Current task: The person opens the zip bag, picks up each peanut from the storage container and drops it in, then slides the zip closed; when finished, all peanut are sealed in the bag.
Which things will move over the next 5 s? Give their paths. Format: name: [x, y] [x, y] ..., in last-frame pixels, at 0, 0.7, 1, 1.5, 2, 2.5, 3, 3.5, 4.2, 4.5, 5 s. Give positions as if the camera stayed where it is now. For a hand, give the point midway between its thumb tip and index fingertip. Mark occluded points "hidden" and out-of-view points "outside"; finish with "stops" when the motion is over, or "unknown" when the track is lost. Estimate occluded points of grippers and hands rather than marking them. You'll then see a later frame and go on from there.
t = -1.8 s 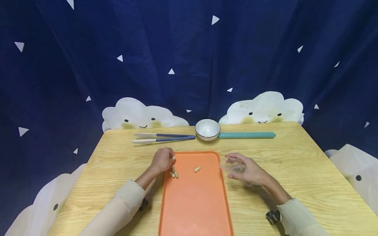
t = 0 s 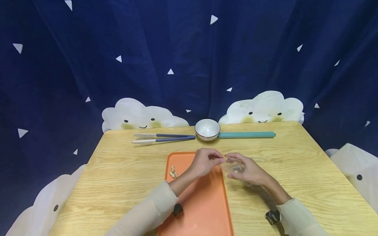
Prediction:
peanut in shell: [197, 169] [197, 169] [197, 169] [198, 169] [198, 169] [199, 166] [211, 157] [225, 159] hidden hidden hidden
left hand: [225, 159] [202, 161] [199, 164] [199, 169] [199, 169] [201, 167] [213, 158] [226, 160] [208, 156] [195, 159] [178, 164]

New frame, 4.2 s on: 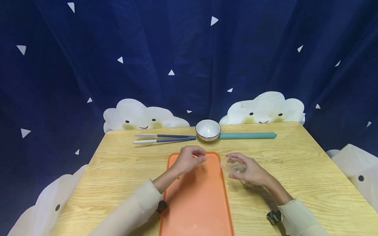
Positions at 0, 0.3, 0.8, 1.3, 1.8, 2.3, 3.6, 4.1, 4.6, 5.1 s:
peanut in shell: [174, 168] [174, 168] [174, 168] [175, 168] [175, 167] [181, 161] [222, 163] hidden hidden hidden
left hand: [208, 156] [195, 159] [178, 164] [176, 167] [178, 169] [184, 161] [223, 164] [214, 161] [194, 162] [180, 169]

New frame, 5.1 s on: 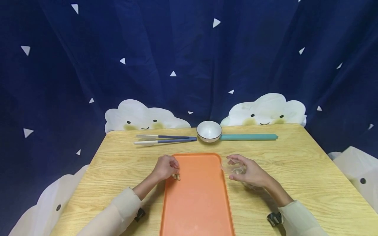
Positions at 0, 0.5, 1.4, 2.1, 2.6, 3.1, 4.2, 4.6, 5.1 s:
peanut in shell: [178, 177] [179, 177] [186, 172] [211, 164] [228, 163] hidden hidden hidden hidden
left hand: [181, 170] [182, 175] [188, 171] [213, 162] [227, 161] [214, 160] [176, 175] [180, 176] [182, 175]

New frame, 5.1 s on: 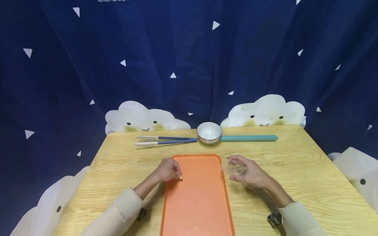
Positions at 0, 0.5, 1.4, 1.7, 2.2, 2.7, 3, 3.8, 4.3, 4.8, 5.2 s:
peanut in shell: [181, 177] [195, 167] [228, 163] hidden hidden hidden hidden hidden hidden hidden hidden
left hand: [182, 176] [197, 166] [229, 165] [229, 164] [232, 172] [232, 169] [233, 165] [236, 158] stops
right hand: [230, 167] [229, 167] [229, 167] [230, 167] [230, 167] [242, 159] [245, 163] [255, 157] [254, 155] [249, 155] [247, 156]

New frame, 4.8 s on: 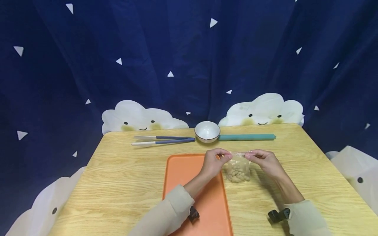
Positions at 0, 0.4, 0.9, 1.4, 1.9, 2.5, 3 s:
clear zip bag: [238, 168] [238, 168] [238, 170] [238, 172] [237, 170] [242, 171] [247, 179]
left hand: [233, 155] [234, 156] [238, 157] [240, 157] [231, 157] [232, 162] [232, 164]
right hand: [248, 155] [245, 156] [243, 157] [242, 157] [249, 157] [259, 160] [263, 163]

